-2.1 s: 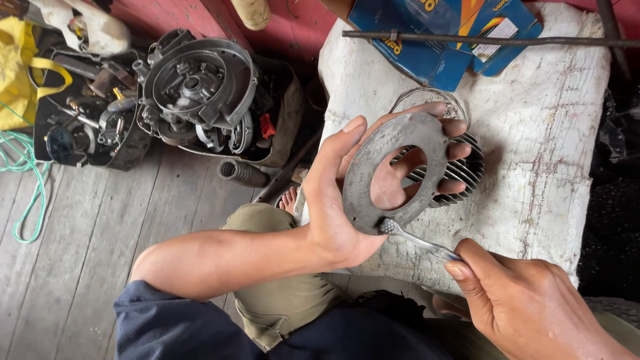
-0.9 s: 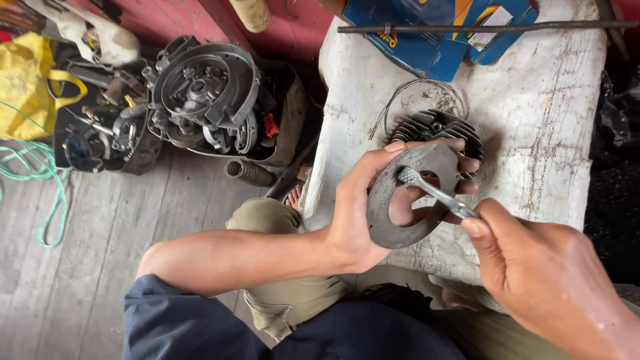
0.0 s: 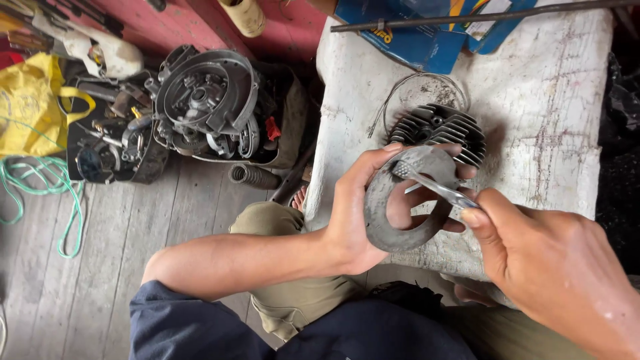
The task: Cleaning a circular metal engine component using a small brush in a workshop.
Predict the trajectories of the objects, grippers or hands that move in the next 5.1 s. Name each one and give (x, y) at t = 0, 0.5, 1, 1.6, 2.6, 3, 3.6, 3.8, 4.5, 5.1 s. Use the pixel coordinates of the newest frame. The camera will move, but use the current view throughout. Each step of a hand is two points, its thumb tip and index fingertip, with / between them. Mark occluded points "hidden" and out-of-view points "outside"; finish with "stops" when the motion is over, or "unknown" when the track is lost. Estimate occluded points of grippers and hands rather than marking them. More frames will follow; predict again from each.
flat gray metal ring plate: (411, 199) (409, 198) (372, 162) (387, 183) (382, 191) (376, 194) (377, 207) (362, 212) (387, 214) (360, 213)
toothbrush with clear handle: (457, 198) (458, 203) (450, 230) (433, 241) (419, 245) (403, 256) (400, 265) (396, 266) (435, 269) (398, 274)
left hand: (397, 145)/(462, 153) (399, 148)/(457, 154) (334, 120)/(410, 97) (364, 143)/(432, 129) (344, 167)/(410, 131) (339, 191)/(391, 136) (338, 216)/(391, 154) (321, 213)/(379, 158) (369, 170)/(432, 167) (325, 216)/(379, 165)
right hand: (476, 219)/(483, 208) (473, 229)/(475, 217) (465, 249)/(474, 237) (447, 259)/(450, 257) (424, 260)/(443, 281) (409, 274)/(429, 316) (404, 282)/(422, 327) (398, 280)/(409, 307) (443, 285)/(445, 277) (398, 287)/(408, 319)

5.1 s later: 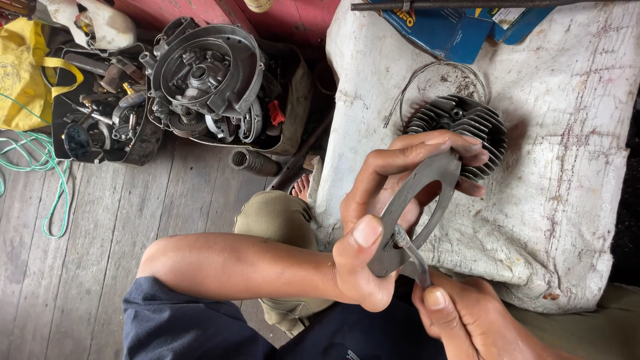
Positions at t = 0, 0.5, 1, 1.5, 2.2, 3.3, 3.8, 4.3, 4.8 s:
flat gray metal ring plate: (414, 213) (455, 202) (409, 200) (437, 190) (408, 169) (416, 159) (414, 157) (458, 141) (481, 120)
toothbrush with clear handle: (422, 273) (439, 267) (442, 257) (505, 224) (477, 227) (501, 211) (495, 206) (535, 180) (533, 207)
left hand: (374, 216)/(437, 159) (421, 217)/(470, 148) (391, 153)/(460, 141) (422, 139)/(499, 141) (386, 123)/(448, 107) (380, 115)/(450, 96) (377, 121)/(450, 95) (425, 80)/(526, 81) (442, 46)/(542, 34)
right hand: (425, 288)/(430, 320) (445, 288)/(447, 329) (450, 271)/(448, 260) (526, 221)/(549, 241) (489, 245)/(503, 248) (517, 226)/(527, 228) (507, 240)/(502, 244) (550, 208)/(572, 222) (541, 227)/(559, 236)

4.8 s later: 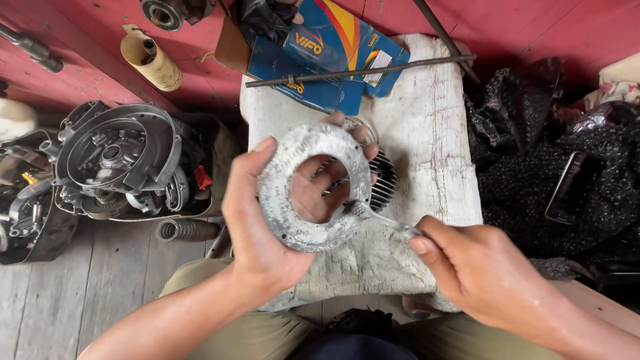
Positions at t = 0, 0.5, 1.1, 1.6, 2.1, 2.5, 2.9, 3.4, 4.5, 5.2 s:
flat gray metal ring plate: (315, 187) (310, 194) (294, 189) (269, 193) (279, 196) (281, 201) (286, 196) (336, 223) (341, 227) (343, 228)
toothbrush with clear handle: (408, 231) (413, 201) (388, 234) (386, 213) (392, 205) (391, 203) (369, 259) (392, 215) (391, 237) (372, 262)
left hand: (269, 144)/(339, 124) (269, 164)/(346, 143) (246, 152)/(315, 123) (207, 159)/(289, 117) (223, 162)/(295, 127) (227, 164)/(301, 133) (239, 161)/(306, 134) (317, 179)/(376, 172) (332, 188)/(385, 178) (338, 192)/(383, 186)
right hand: (415, 247)/(432, 251) (422, 216)/(428, 218) (398, 250)/(406, 244) (399, 228)/(400, 237) (411, 225)/(412, 235) (401, 238)/(404, 247) (381, 272)/(384, 267) (403, 238)/(413, 242) (402, 247)/(411, 254) (378, 272)/(389, 271)

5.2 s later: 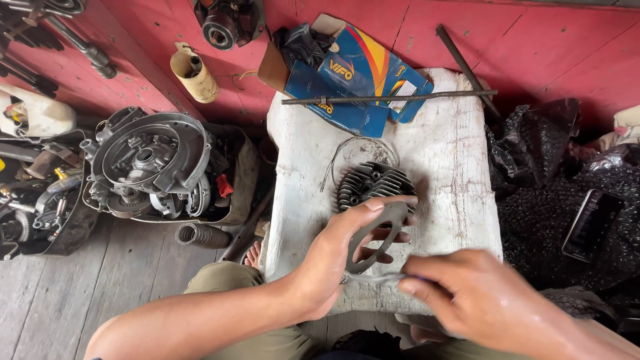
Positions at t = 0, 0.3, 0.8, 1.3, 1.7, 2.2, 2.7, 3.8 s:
toothbrush with clear handle: (396, 277) (406, 263) (398, 268) (398, 270) (411, 250) (414, 251) (420, 235) (406, 255)
right hand: (403, 287)/(412, 288) (416, 272)/(424, 277) (408, 277)/(415, 276) (408, 279)/(419, 281) (425, 259)/(433, 268) (425, 258)/(438, 268) (431, 245)/(439, 254) (414, 262)/(430, 280)

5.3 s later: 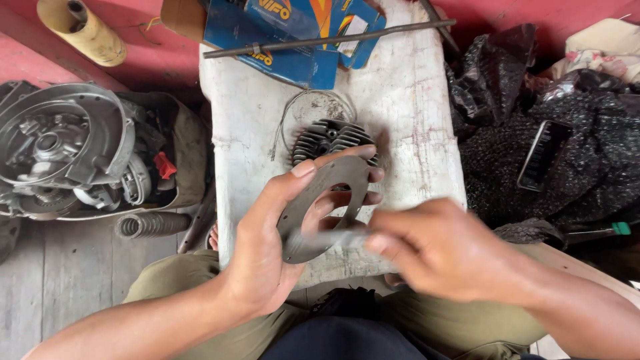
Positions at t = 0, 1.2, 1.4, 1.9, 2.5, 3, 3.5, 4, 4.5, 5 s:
flat gray metal ring plate: (323, 209) (325, 200) (322, 196) (325, 196) (318, 201) (328, 204) (328, 200) (329, 202) (331, 206) (326, 199)
toothbrush with clear handle: (355, 238) (365, 254) (382, 233) (360, 268) (368, 219) (382, 195) (367, 218) (391, 175) (362, 230) (387, 180)
left hand: (307, 166)/(369, 150) (299, 161)/(364, 150) (286, 144)/(360, 147) (284, 144)/(358, 144) (288, 147)/(334, 179) (306, 166)/(354, 149) (303, 149)/(366, 142) (303, 152)/(368, 143) (306, 160)/(371, 148) (297, 159)/(364, 140)
right hand: (368, 242)/(388, 254) (381, 256)/(381, 258) (394, 238)/(396, 248) (372, 270)/(375, 265) (379, 223)/(388, 233) (397, 204)/(401, 213) (381, 228)/(371, 222) (400, 187)/(416, 206) (376, 240)/(384, 246) (398, 192)/(407, 214)

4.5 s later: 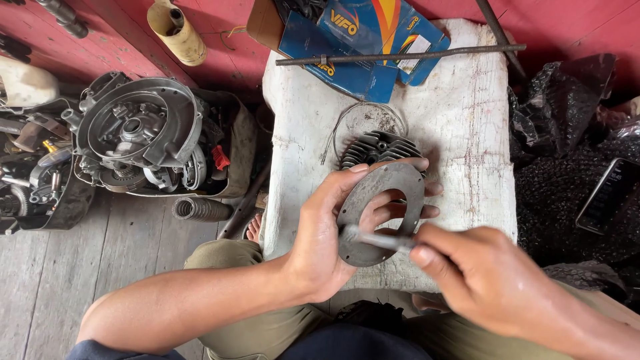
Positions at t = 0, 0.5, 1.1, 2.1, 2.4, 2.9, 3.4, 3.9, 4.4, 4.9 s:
flat gray metal ring plate: (380, 215) (377, 208) (381, 219) (377, 212) (352, 191) (329, 179) (348, 187) (369, 201) (349, 186) (338, 178)
toothbrush with clear handle: (403, 244) (435, 198) (432, 212) (404, 256) (404, 257) (426, 217) (440, 195) (447, 189) (441, 194) (425, 217)
left hand: (363, 169)/(425, 166) (356, 167)/(420, 158) (369, 167)/(436, 174) (367, 164)/(428, 169) (321, 144)/(400, 135) (283, 135)/(363, 117) (310, 145)/(389, 129) (349, 159)/(418, 148) (314, 143)/(390, 126) (300, 138)/(377, 113)
right hand: (416, 256)/(423, 263) (446, 212)/(451, 235) (441, 225)/(448, 245) (418, 264)/(432, 271) (417, 265)/(432, 274) (435, 228)/(463, 247) (449, 207)/(473, 233) (452, 204)/(477, 229) (446, 208)/(471, 233) (434, 231)/(457, 250)

